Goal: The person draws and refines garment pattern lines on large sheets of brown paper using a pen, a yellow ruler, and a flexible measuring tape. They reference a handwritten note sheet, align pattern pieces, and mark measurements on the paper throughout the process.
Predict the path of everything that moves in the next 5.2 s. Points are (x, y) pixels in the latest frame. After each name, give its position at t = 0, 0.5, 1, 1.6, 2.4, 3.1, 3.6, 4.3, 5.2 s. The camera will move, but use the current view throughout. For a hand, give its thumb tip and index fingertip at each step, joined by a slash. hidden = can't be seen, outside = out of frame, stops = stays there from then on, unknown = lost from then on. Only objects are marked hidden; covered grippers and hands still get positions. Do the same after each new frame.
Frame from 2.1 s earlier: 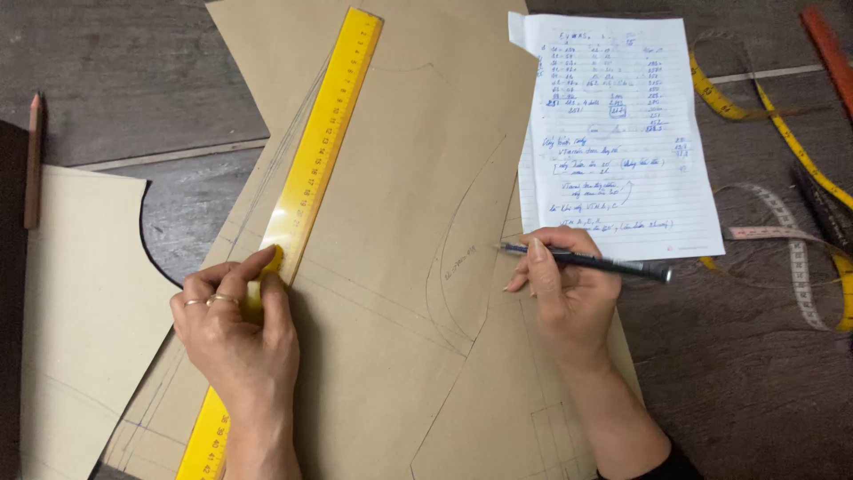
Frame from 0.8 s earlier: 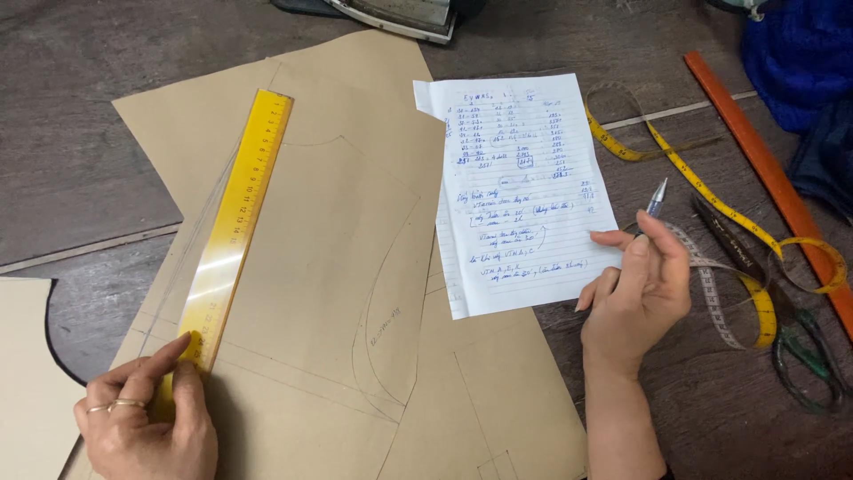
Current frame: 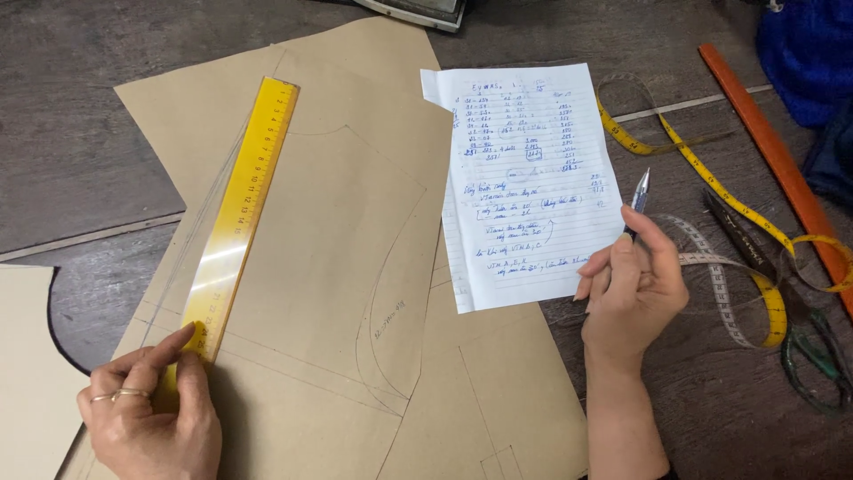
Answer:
black pen: (621, 237) (597, 230) (558, 240) (566, 274) (563, 271) (556, 271) stops
yellow ruler: (207, 307) (211, 315) (170, 401) hidden hidden hidden hidden outside hidden
left hand: (179, 352)/(182, 327) (181, 349)/(184, 326) (171, 360)/(178, 333) (155, 432)/(166, 404) (166, 423)/(170, 390) outside outside outside (169, 401)/(95, 368)
right hand: (622, 241)/(621, 211) (576, 241)/(562, 228) (548, 257)/(532, 243) (565, 275)/(548, 246) (533, 270)/(541, 274) (526, 273)/(538, 288) (523, 276)/(535, 284) (525, 275)/(537, 286) (520, 269)/(539, 284)

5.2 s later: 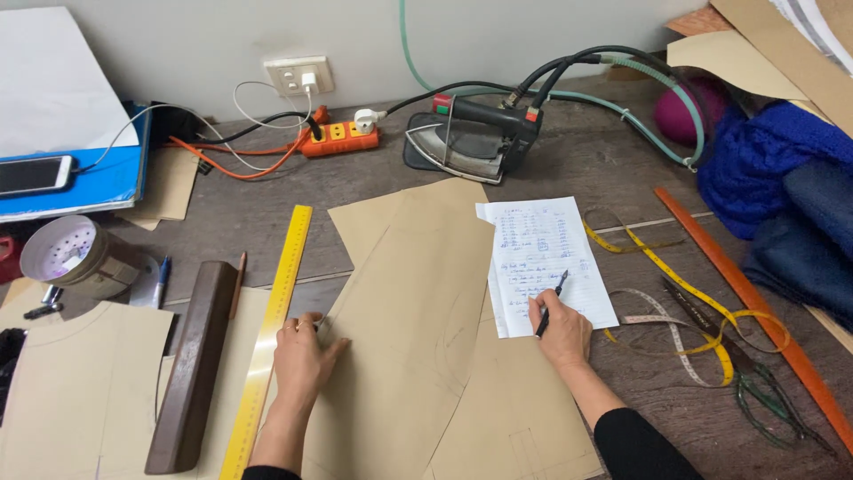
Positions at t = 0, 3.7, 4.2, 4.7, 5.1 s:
black pen: (550, 304) (553, 302) (553, 299) (550, 302) (502, 329)
large brown paper sheet with drafted bodice lines: (389, 353) (344, 377) stops
right hand: (532, 301)/(543, 311) (534, 303)/(543, 308) (533, 300)/(543, 305) (530, 302)/(540, 310) (481, 338)/(480, 328)

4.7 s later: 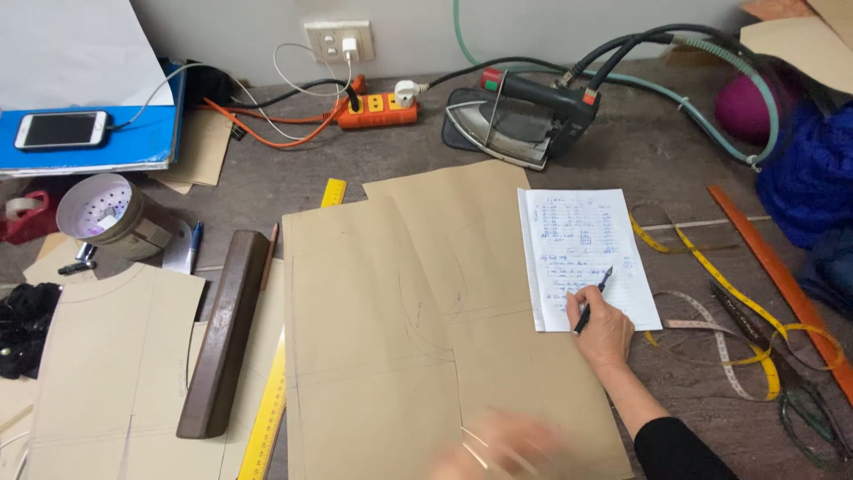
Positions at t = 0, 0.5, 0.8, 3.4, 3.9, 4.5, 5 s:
black pen: (593, 300) (542, 324) (505, 369) (538, 364) (544, 347) (551, 338) (547, 335)
large brown paper sheet with drafted bodice lines: (373, 357) (375, 353) (384, 352) (438, 322) stops
cream bodice pattern piece with a single dart: (113, 380) (113, 380) (113, 380) (348, 351) (436, 393) (454, 382) (450, 385)
left hand: (466, 405)/(494, 396) (297, 457)/(276, 439) (328, 455)/(323, 451) (272, 437)/(285, 438) unknown
right hand: (572, 298)/(582, 307) (519, 331)/(519, 320) (471, 379)/(481, 362) (513, 373)/(504, 355) (520, 368)/(540, 357) (527, 347)/(533, 342) (524, 343)/(529, 338)

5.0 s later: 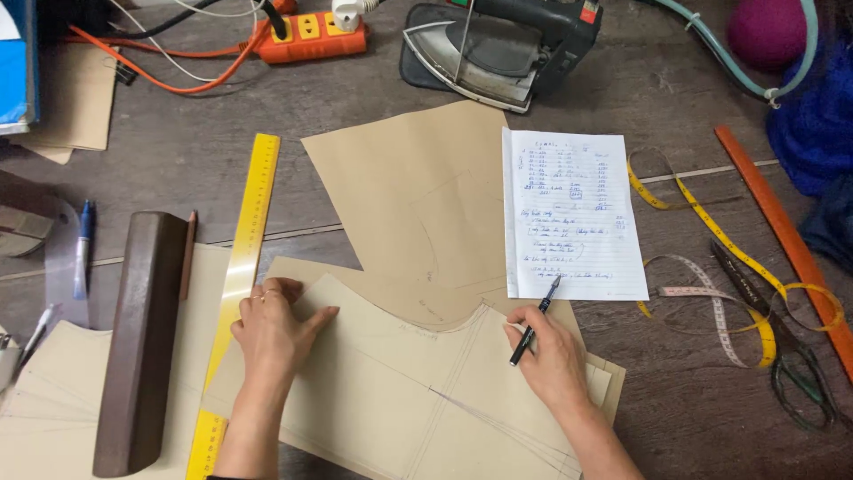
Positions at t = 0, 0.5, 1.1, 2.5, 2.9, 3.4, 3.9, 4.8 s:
black pen: (534, 320) (529, 322) (519, 325) stops
left hand: (334, 310)/(295, 292) (334, 299)/(311, 299) (332, 298)/(313, 306) (335, 297)/(309, 311) (330, 300)/(306, 310) (324, 302)/(305, 315) (325, 302)/(308, 313) (323, 302)/(304, 289)
right hand: (509, 330)/(514, 324) (499, 325)/(496, 320) (491, 322)/(489, 326) (485, 325)/(485, 325) (477, 328)/(484, 324) stops

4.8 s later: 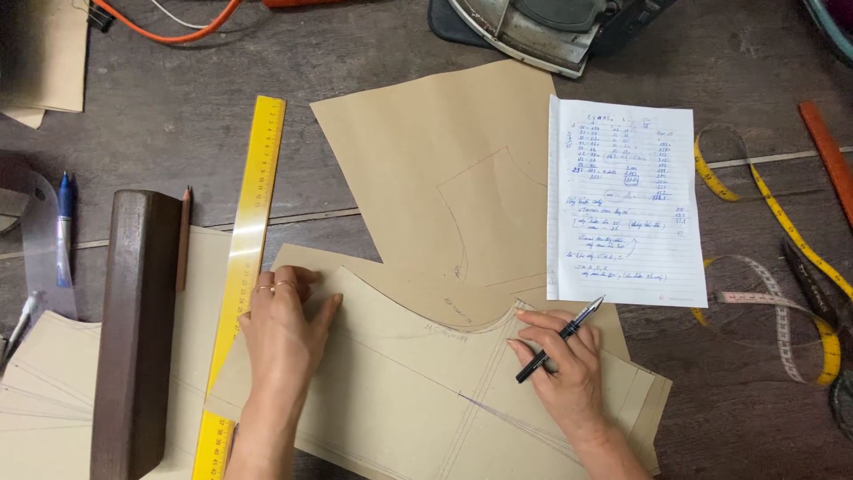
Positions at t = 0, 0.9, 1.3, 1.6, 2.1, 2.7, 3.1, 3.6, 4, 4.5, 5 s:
black pen: (560, 339) (558, 337) (589, 317) (589, 305) (585, 303) (571, 302) (569, 300) stops
left hand: (334, 299)/(312, 283) (408, 354)/(376, 298) (420, 365)/(375, 300) (424, 364)/(376, 299) stops
right hand: (510, 340)/(521, 341) (510, 337)/(520, 340) (535, 326)/(547, 316) (537, 322)/(549, 312) (538, 319)/(542, 307) (530, 317)/(541, 320) (527, 315)/(541, 321) (528, 316)/(542, 321) (527, 314)/(542, 321) (530, 311)/(539, 316) (528, 309)/(537, 313)

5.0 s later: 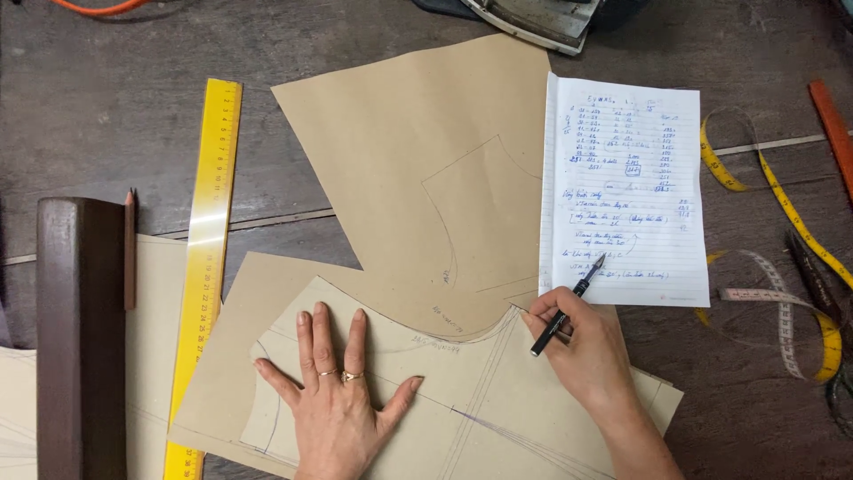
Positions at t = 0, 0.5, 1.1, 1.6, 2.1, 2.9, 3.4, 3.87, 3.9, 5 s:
black pen: (568, 304) (569, 304) (569, 304) (567, 304) (567, 303) (569, 304) (568, 304) (568, 305) (567, 304) (468, 351)
left hand: (418, 381)/(357, 314) (419, 381)/(358, 313) (419, 380)/(358, 313) (419, 380)/(357, 313) (420, 381)/(357, 313) (419, 381)/(358, 313) (419, 380)/(357, 315) (407, 397)/(410, 346) (410, 398)/(415, 347) (436, 389)/(481, 351)
right hand: (527, 318)/(536, 322) (527, 318)/(536, 321) (530, 318)/(537, 323) (530, 318)/(536, 320) (530, 318)/(537, 322) (531, 318)/(536, 321) (530, 318)/(535, 322) (530, 318)/(536, 323) (530, 319)/(536, 324) (436, 355)/(430, 350)

